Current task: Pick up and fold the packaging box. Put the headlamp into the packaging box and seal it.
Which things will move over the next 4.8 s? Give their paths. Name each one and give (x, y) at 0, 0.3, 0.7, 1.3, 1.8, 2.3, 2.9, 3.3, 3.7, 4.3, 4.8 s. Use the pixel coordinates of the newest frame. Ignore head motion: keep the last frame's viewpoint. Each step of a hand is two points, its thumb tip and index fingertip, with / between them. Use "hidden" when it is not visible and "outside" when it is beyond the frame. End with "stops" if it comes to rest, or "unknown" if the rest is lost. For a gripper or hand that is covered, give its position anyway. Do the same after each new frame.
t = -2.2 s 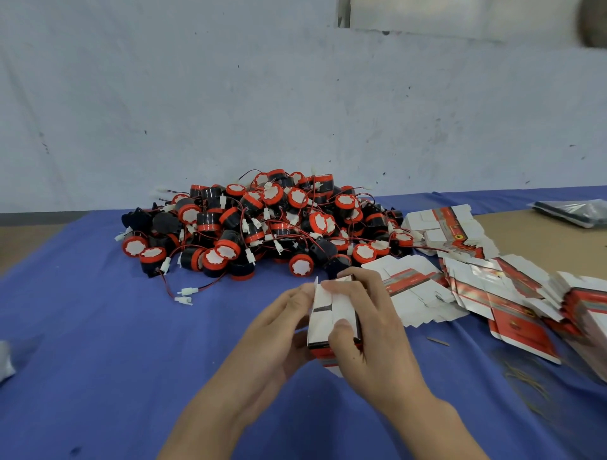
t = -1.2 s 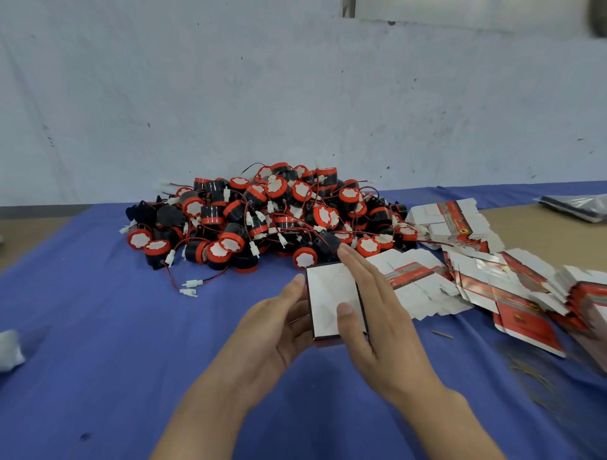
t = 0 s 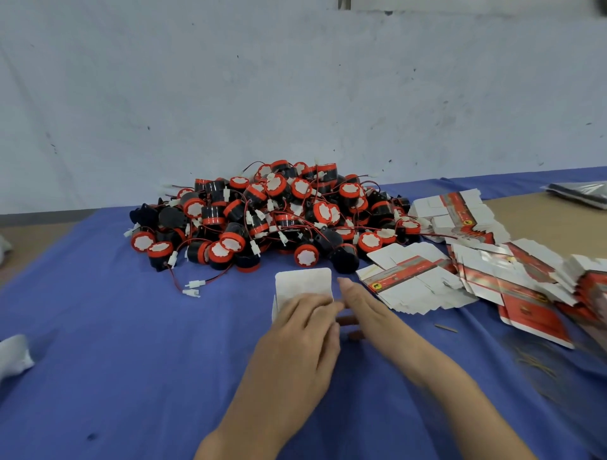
red and white packaging box: (303, 305) (305, 325) (305, 325) (305, 325) (305, 325) (305, 325) (305, 325) (305, 325) (305, 325) (294, 330) (298, 346)
red and black headlamp: (232, 241) (232, 241) (234, 236) (257, 176) (365, 269) (366, 270) (377, 249) (367, 261) (357, 265) (274, 250) (285, 318)
left hand: (338, 323)/(345, 304) (225, 245)/(230, 232) (246, 235)/(235, 252) (276, 193)/(232, 167) (324, 271)/(325, 239) (352, 255)/(358, 241) (349, 256)/(359, 251) (348, 274)/(363, 258) (337, 271)/(353, 259) (247, 262)/(255, 254) (259, 310)/(274, 312)
right hand: (341, 283)/(324, 286) (350, 274)/(335, 271) (343, 275)/(346, 266) (366, 253)/(354, 242) (352, 279)/(357, 248) (343, 298)/(355, 242) (397, 241)/(369, 237) (385, 254)/(352, 247) (373, 255)/(332, 253) (304, 304)/(333, 275) (320, 297)/(298, 285)

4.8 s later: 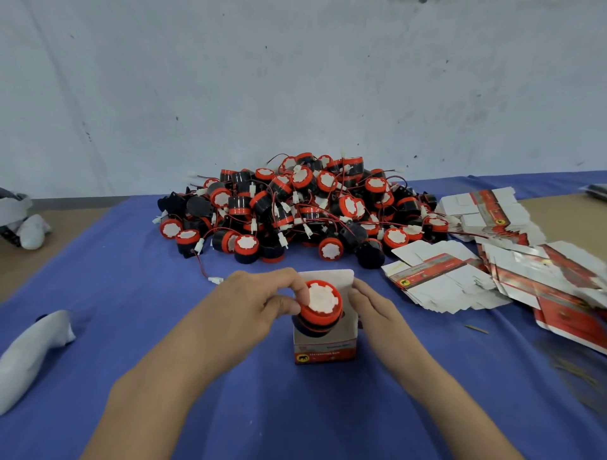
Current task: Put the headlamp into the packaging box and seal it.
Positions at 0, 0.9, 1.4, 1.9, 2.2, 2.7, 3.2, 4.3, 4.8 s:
red and white packaging box: (325, 337) (314, 333) (307, 333) (307, 332) (307, 331) (306, 327) (305, 322) (313, 329) (315, 331)
red and black headlamp: (318, 307) (325, 326) (309, 328) (309, 328) (309, 329) (310, 327) (311, 326) (312, 327) (316, 333)
left hand: (292, 298)/(308, 301) (313, 297)/(328, 281) (294, 294)/(301, 276) (284, 306)/(285, 309) (283, 315)/(290, 315) (299, 311)/(285, 334) (307, 316)/(311, 326) (262, 290)/(280, 278) (295, 300)/(297, 298)
right hand: (348, 290)/(327, 277) (312, 319)/(306, 286) (309, 321)/(307, 294) (313, 319)/(310, 286) (313, 319)/(311, 289) (313, 319)/(311, 289) (312, 320)/(312, 290) (320, 305)/(321, 281) (337, 294)/(339, 275)

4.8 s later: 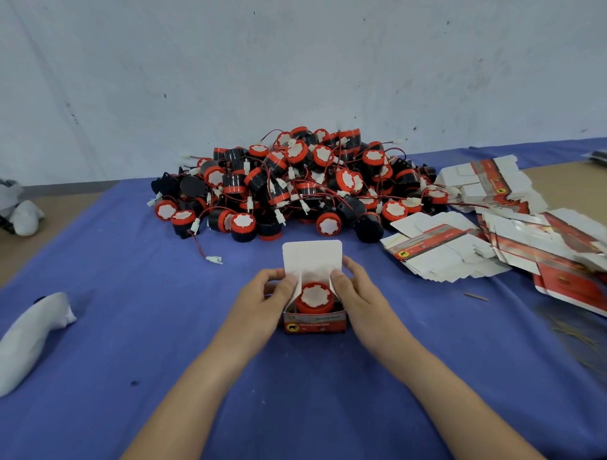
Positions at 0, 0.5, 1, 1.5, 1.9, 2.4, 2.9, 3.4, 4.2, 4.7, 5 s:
red and white packaging box: (314, 304) (313, 307) (316, 311) (314, 309) (315, 309) (315, 311) (315, 311) (316, 311) (314, 311) (310, 287) (324, 273)
left hand: (293, 273)/(295, 272) (292, 284)/(304, 279) (285, 267)/(308, 282) (315, 314)/(317, 295) (317, 320)/(317, 294) (304, 302)/(312, 287) (302, 312)/(311, 298) (303, 325)/(314, 305) (304, 331)/(318, 309) (283, 256)/(300, 259) (318, 246)/(321, 248)
right hand: (335, 267)/(337, 248) (323, 282)/(321, 285) (347, 277)/(318, 275) (327, 303)/(320, 301) (323, 319)/(321, 306) (328, 299)/(318, 289) (333, 312)/(316, 291) (332, 321)/(324, 292) (331, 322)/(325, 314) (328, 266)/(315, 269) (331, 255)/(325, 260)

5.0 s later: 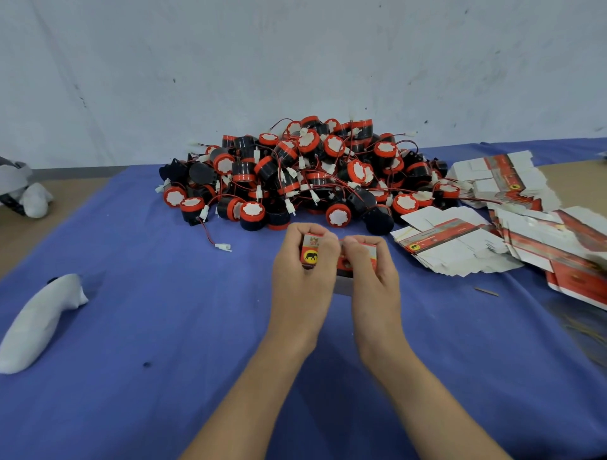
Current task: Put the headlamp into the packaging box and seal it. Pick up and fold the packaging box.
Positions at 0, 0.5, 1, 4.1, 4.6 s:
left hand: (333, 234)/(336, 237) (303, 235)/(332, 248) (342, 235)/(346, 239) (347, 279)/(347, 274) (341, 273)/(344, 277)
right hand: (345, 245)/(339, 249) (356, 244)/(336, 256) (346, 243)/(346, 250) (378, 265)/(360, 255) (407, 254)/(413, 226)

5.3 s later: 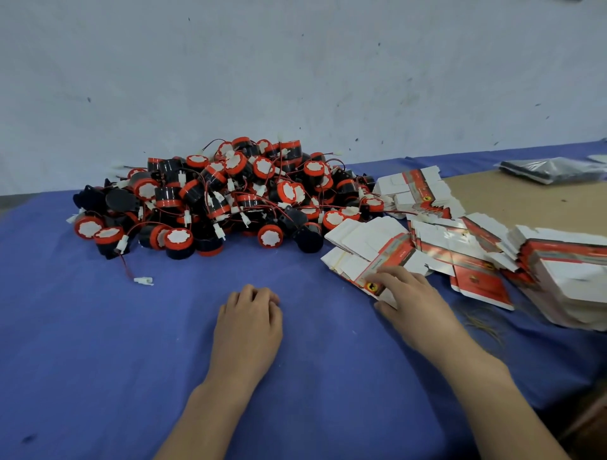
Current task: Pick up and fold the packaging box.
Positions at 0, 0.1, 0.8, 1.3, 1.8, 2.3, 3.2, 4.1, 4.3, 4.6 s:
red and white packaging box: (384, 261) (386, 261) (369, 224) (306, 259) (265, 259) (289, 262) (270, 268) (257, 278) (252, 282) (277, 296)
left hand: (269, 299)/(276, 300) (269, 299)/(276, 301) (289, 291)/(280, 253) (281, 297)/(286, 269) (249, 261)/(227, 232) (285, 297)/(267, 243) (282, 282)/(251, 231) (218, 249)/(256, 231) (209, 249)/(261, 249) (232, 252)/(279, 279)
right hand: (377, 296)/(364, 270) (387, 299)/(368, 272) (408, 221)/(412, 195) (341, 237)/(333, 240) (296, 256)/(313, 237) (286, 261)/(321, 233) (296, 269)/(302, 230) (303, 256)/(289, 252) (291, 260)/(295, 234) (282, 281)/(270, 262)

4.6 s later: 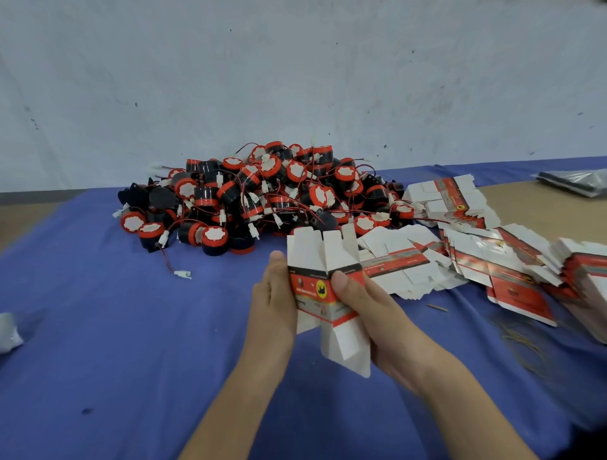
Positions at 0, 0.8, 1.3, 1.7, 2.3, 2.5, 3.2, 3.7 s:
red and white packaging box: (327, 292) (306, 290) (311, 294) (315, 295) (318, 309) (326, 305) (333, 308) (324, 306)
left hand: (275, 250)/(318, 278) (283, 254)/(319, 243) (289, 252)/(328, 242) (301, 250)/(321, 241) (309, 278)/(316, 273) (309, 254)/(331, 258) (335, 273)/(342, 280) (334, 288)/(334, 280)
right hand: (329, 279)/(312, 261) (317, 279)/(318, 233) (327, 278)/(310, 254) (328, 276)/(312, 271) (315, 288)/(305, 266) (335, 288)/(319, 267) (336, 278)/(332, 247) (311, 298)/(314, 256)

